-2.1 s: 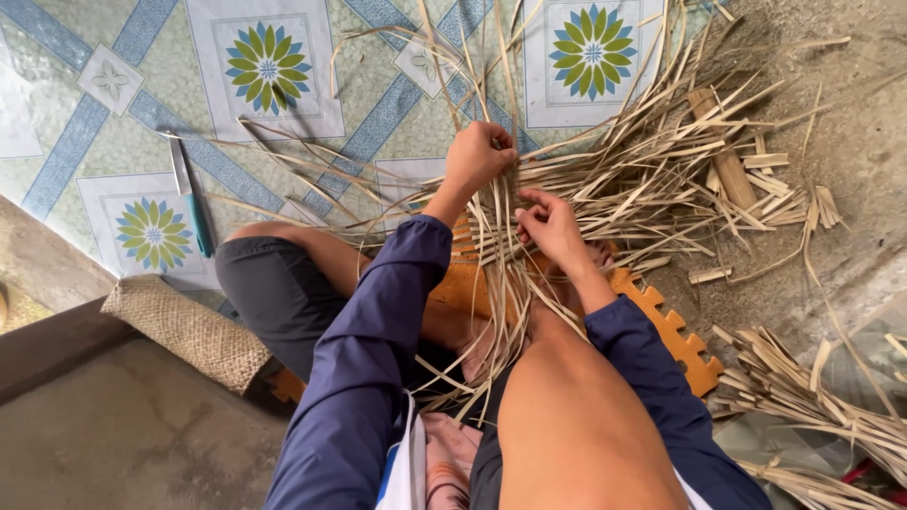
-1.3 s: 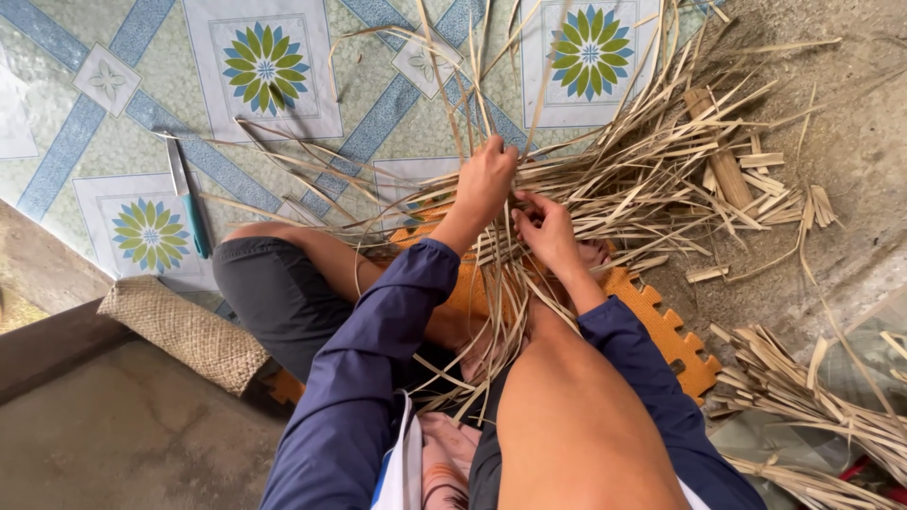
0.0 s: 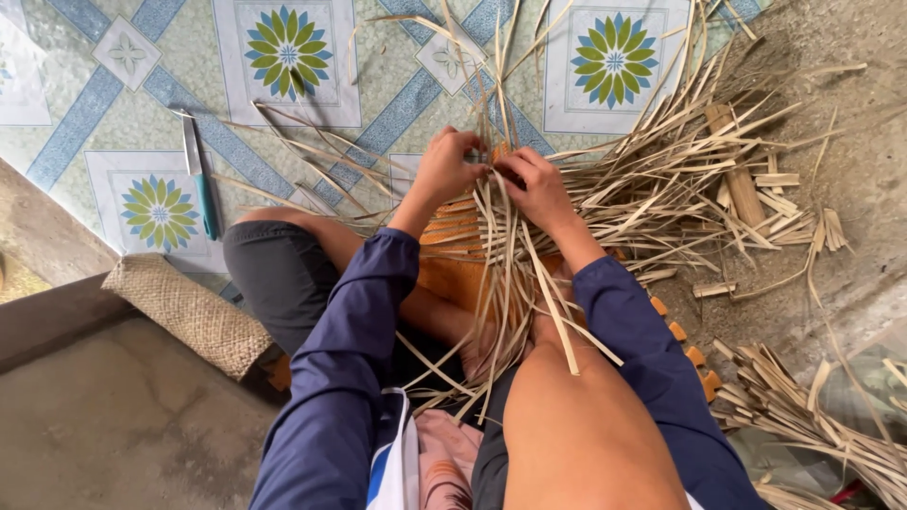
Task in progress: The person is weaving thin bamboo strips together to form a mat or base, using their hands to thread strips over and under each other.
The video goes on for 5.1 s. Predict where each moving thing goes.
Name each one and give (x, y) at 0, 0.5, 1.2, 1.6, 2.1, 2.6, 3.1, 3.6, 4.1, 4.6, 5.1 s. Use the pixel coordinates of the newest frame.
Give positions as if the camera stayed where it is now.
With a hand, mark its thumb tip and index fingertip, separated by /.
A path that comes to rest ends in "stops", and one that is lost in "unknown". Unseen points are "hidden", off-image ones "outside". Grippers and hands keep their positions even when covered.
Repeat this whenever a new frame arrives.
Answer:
left hand: (492, 173)/(482, 153) (485, 174)/(480, 167) (496, 170)/(485, 170) (492, 168)/(491, 149) (496, 170)/(491, 147) (484, 173)/(480, 162) (480, 177)/(482, 178) (489, 172)/(485, 155) (512, 90)/(497, 86) (479, 173)/(475, 169) (475, 179)/(474, 178)
right hand: (496, 182)/(496, 162) (501, 167)/(498, 165) (497, 165)/(492, 157) (499, 166)/(492, 162) (493, 171)/(504, 158) (487, 179)/(490, 175) (491, 165)/(493, 161) (491, 184)/(495, 167) (485, 195)/(483, 186) (488, 197)/(490, 189) (483, 188)/(484, 177)

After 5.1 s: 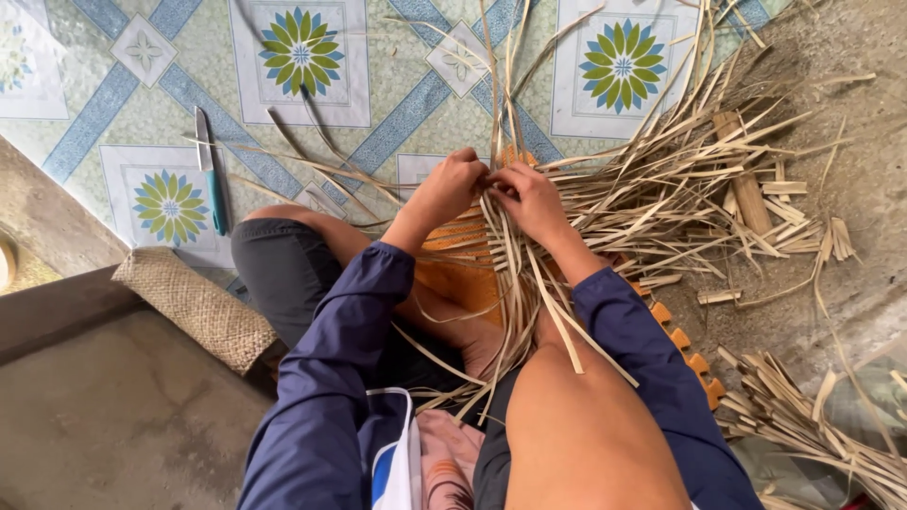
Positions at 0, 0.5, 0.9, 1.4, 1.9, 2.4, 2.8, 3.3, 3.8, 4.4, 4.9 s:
partly woven bamboo strip mat: (512, 224) (513, 222) (515, 220) (514, 217) (514, 222) (515, 223) (517, 224) (517, 221) (523, 221) (533, 216) (521, 221)
left hand: (482, 183)/(480, 182) (484, 179)/(483, 181) (487, 189)/(481, 182) (486, 184)/(481, 179) (464, 182)/(458, 181) (462, 183)/(453, 179) (498, 191)/(493, 202) (483, 174)/(477, 171) (480, 196)/(477, 184) (543, 228)/(520, 171) (553, 247)/(544, 212)
right hand: (490, 193)/(490, 182) (495, 199)/(497, 185) (495, 182)/(502, 177) (505, 200)/(510, 187) (489, 209)/(486, 186) (484, 186)/(483, 180) (488, 185)/(488, 185) (488, 175)/(489, 172) (486, 194)/(490, 187) (611, 154)/(606, 154) (502, 202)/(500, 162)

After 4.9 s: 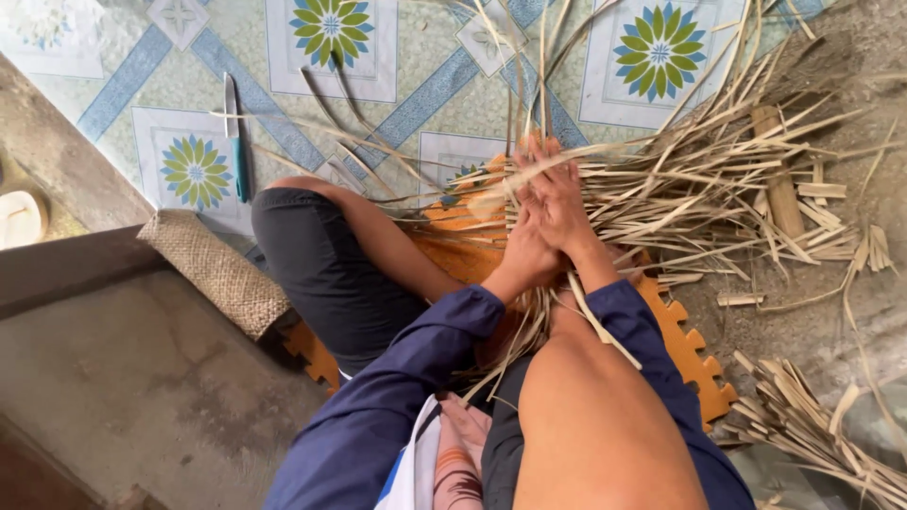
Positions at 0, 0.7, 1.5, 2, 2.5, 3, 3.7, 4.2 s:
partly woven bamboo strip mat: (539, 205) (535, 202) (532, 201) (530, 199) (529, 199) (544, 200) (568, 198) (566, 190)
left hand: (570, 234)/(563, 198) (501, 268)/(507, 230) (487, 238)/(494, 203) (491, 200)/(494, 170) (486, 196)/(500, 153) (509, 177)/(506, 159) (505, 167)/(515, 149) (508, 182)/(517, 169)
right hand: (520, 185)/(520, 142) (500, 199)/(514, 146) (500, 199)/(512, 148) (504, 199)/(512, 148) (530, 174)/(537, 137) (555, 176)/(557, 141) (878, 151)/(880, 161) (878, 135)/(867, 160)

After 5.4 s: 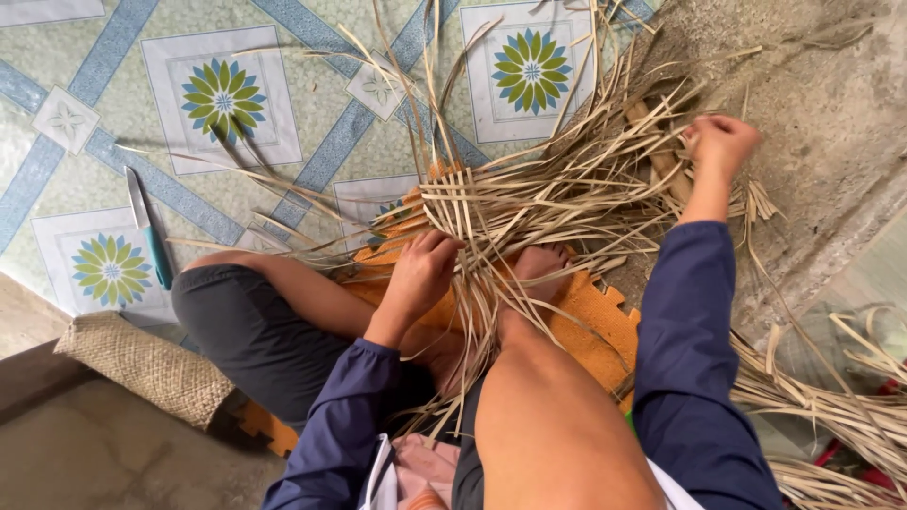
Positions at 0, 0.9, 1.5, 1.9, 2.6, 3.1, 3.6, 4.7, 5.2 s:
long thin bamboo strip: (655, 159) (598, 150) (565, 226) (544, 143) (554, 208) (529, 212) (543, 200) (539, 224) (560, 185)
left hand: (455, 253)/(464, 249) (523, 249)/(529, 253) (474, 326)/(463, 329) (476, 243)/(479, 220) (478, 283)/(487, 285) (438, 257)/(457, 261) (396, 213)/(415, 221) (393, 310)/(396, 308) (348, 246)/(353, 233)
right hand: (702, 121)/(712, 115) (521, 235)/(512, 217) (652, 162)/(648, 154) (508, 216)/(510, 210) (635, 139)/(634, 131) (617, 151)/(609, 148) (685, 139)/(673, 131) (720, 102)/(721, 105) (824, 107)/(817, 108)

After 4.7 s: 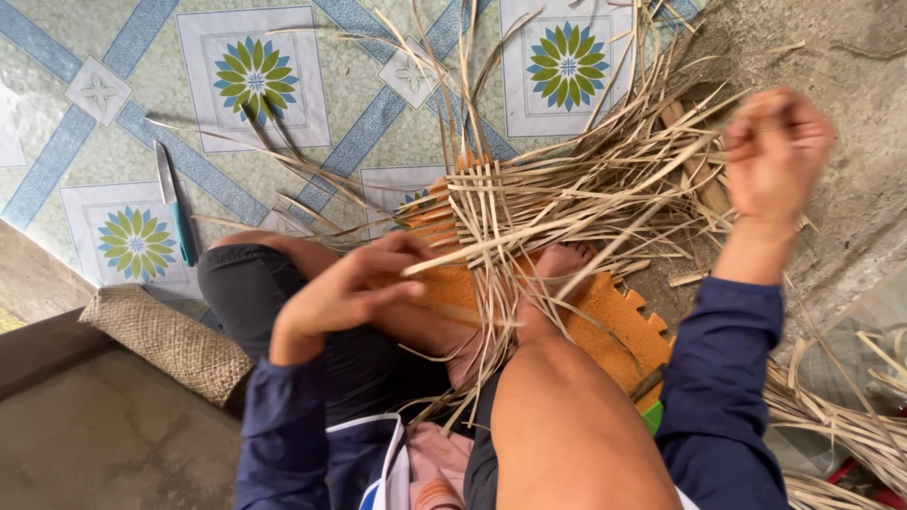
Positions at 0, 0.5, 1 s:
long thin bamboo strip: (570, 215) (592, 176) (526, 103)
left hand: (417, 293)/(420, 292) (372, 227)/(378, 215) (432, 185)/(433, 172)
right hand: (768, 98)/(769, 101) (881, 107)/(872, 108) (522, 166)/(519, 161)

